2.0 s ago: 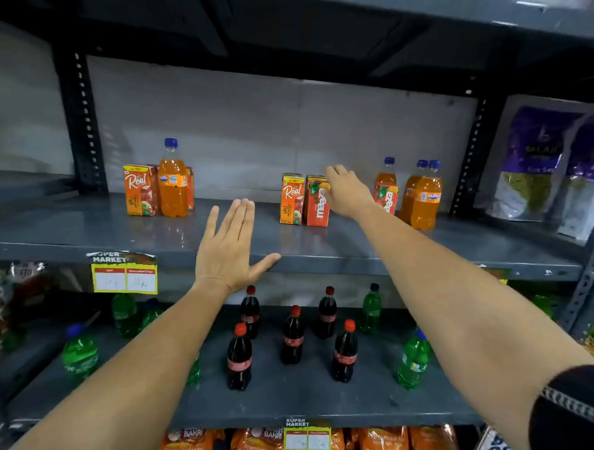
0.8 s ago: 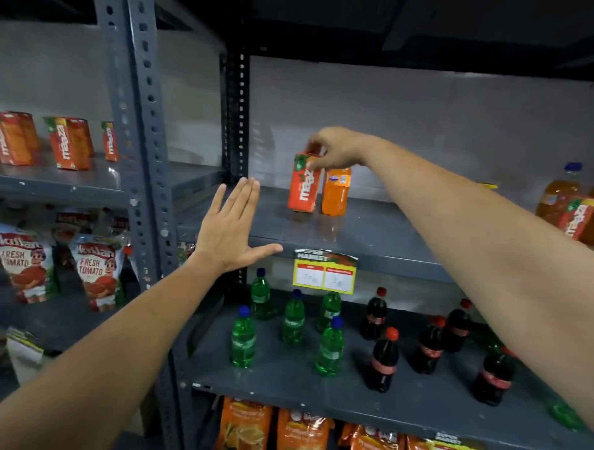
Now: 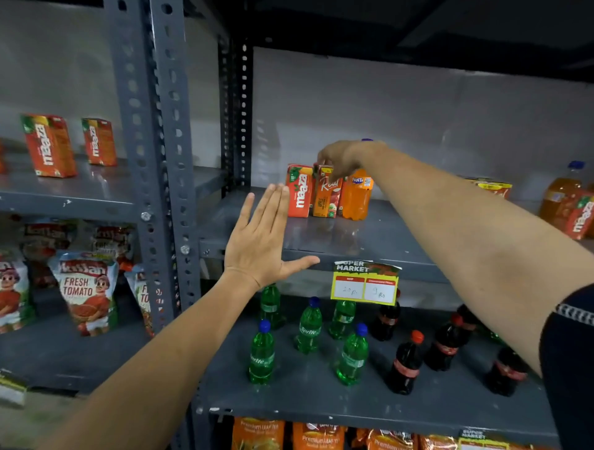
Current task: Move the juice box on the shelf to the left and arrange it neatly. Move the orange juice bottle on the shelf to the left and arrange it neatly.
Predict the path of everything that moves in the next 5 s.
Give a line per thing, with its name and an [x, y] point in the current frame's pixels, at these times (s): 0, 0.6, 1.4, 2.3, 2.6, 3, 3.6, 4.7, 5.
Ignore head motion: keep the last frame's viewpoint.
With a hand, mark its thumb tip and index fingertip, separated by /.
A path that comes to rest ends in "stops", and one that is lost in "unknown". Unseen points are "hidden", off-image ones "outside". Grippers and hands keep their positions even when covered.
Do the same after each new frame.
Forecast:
red Maaza juice box: [579, 216] [579, 216] [579, 216] [579, 216] [580, 218] [584, 220] [379, 201] [336, 200] [336, 200]
orange Real juice box: [326, 192] [451, 200] [503, 211] [493, 215] stops
orange Fanta bottle: [357, 190] [357, 190] [357, 190] [357, 190] [357, 190] [357, 190] hidden [387, 189] [508, 208]
left hand: [316, 253]/[278, 189] [425, 270]/[381, 204] [514, 275]/[466, 217] [572, 276]/[521, 218] [569, 277]/[519, 219] [504, 275]/[455, 216] [377, 265]/[335, 206] [376, 262]/[341, 210] [499, 278]/[452, 223]
right hand: [327, 183]/[320, 162] [463, 181]/[451, 173] [522, 198]/[506, 189] [592, 189]/[574, 174] [585, 206]/[561, 193] [591, 202]/[572, 192] [384, 180]/[373, 170] [401, 158]/[398, 156] [510, 170]/[504, 164]

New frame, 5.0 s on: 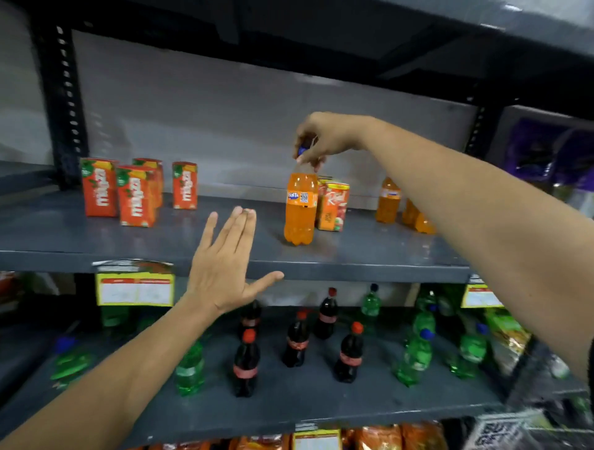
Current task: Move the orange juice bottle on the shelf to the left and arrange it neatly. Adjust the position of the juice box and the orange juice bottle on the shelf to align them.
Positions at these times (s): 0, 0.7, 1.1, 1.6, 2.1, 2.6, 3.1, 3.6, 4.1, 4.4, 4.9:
red Maaza juice box: [98, 187] [98, 187] [98, 187] [98, 187] [98, 187] [98, 187] [104, 185] [137, 191] [140, 193] [146, 192] [145, 191]
red Maaza juice box: [136, 196] [136, 196] [136, 196] [136, 196] [144, 195] [174, 194] [166, 194] [166, 194] [175, 194] [174, 192] [180, 193]
orange Fanta bottle: [302, 200] [399, 201] stops
left hand: [279, 268]/[246, 216] [371, 261]/[330, 218] [330, 263]/[289, 213] [155, 271]/[110, 219] [128, 264]/[97, 214] [129, 261]/[98, 213] [103, 262]/[74, 210] [86, 245]/[68, 204] [138, 203]/[125, 176] [143, 205]/[137, 183] [143, 203]/[137, 182]
right hand: [299, 163]/[300, 159] [403, 168]/[402, 164] [393, 170]/[395, 163] [228, 176]/[234, 169] [154, 181]/[161, 168] [183, 182]/[192, 170] [107, 171]/[117, 156] [141, 174]/[149, 160] [186, 196]/[199, 173] [185, 194]/[191, 167] [184, 194]/[192, 167]

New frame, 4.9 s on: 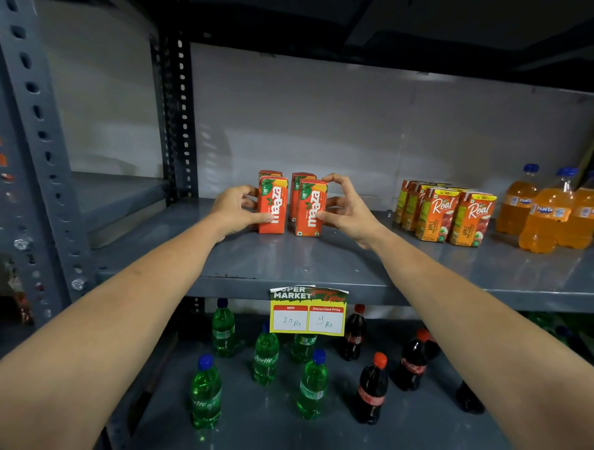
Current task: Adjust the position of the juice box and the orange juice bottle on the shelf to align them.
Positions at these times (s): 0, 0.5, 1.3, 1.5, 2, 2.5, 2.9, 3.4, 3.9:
red Maaza juice box: [310, 208] [307, 207] [295, 207] stops
orange Real juice box: [436, 214] [436, 214] [436, 214] [439, 215] [431, 215] [434, 216] [433, 217] [457, 213] [458, 218]
left hand: [273, 219]/[259, 196] [272, 216]/[249, 201] [428, 218]/[408, 212] [442, 223]/[404, 207] [439, 230]/[415, 216] [442, 229]/[421, 219] [442, 231]/[420, 221] [483, 236]/[463, 236] [574, 244]/[526, 221]
right hand: [315, 208]/[323, 180] [320, 199]/[335, 180] [494, 221]/[503, 216] [476, 227]/[481, 210] [468, 226]/[467, 211] [471, 228]/[468, 212] [470, 230]/[472, 214] [537, 238]/[554, 255] [590, 228]/outside

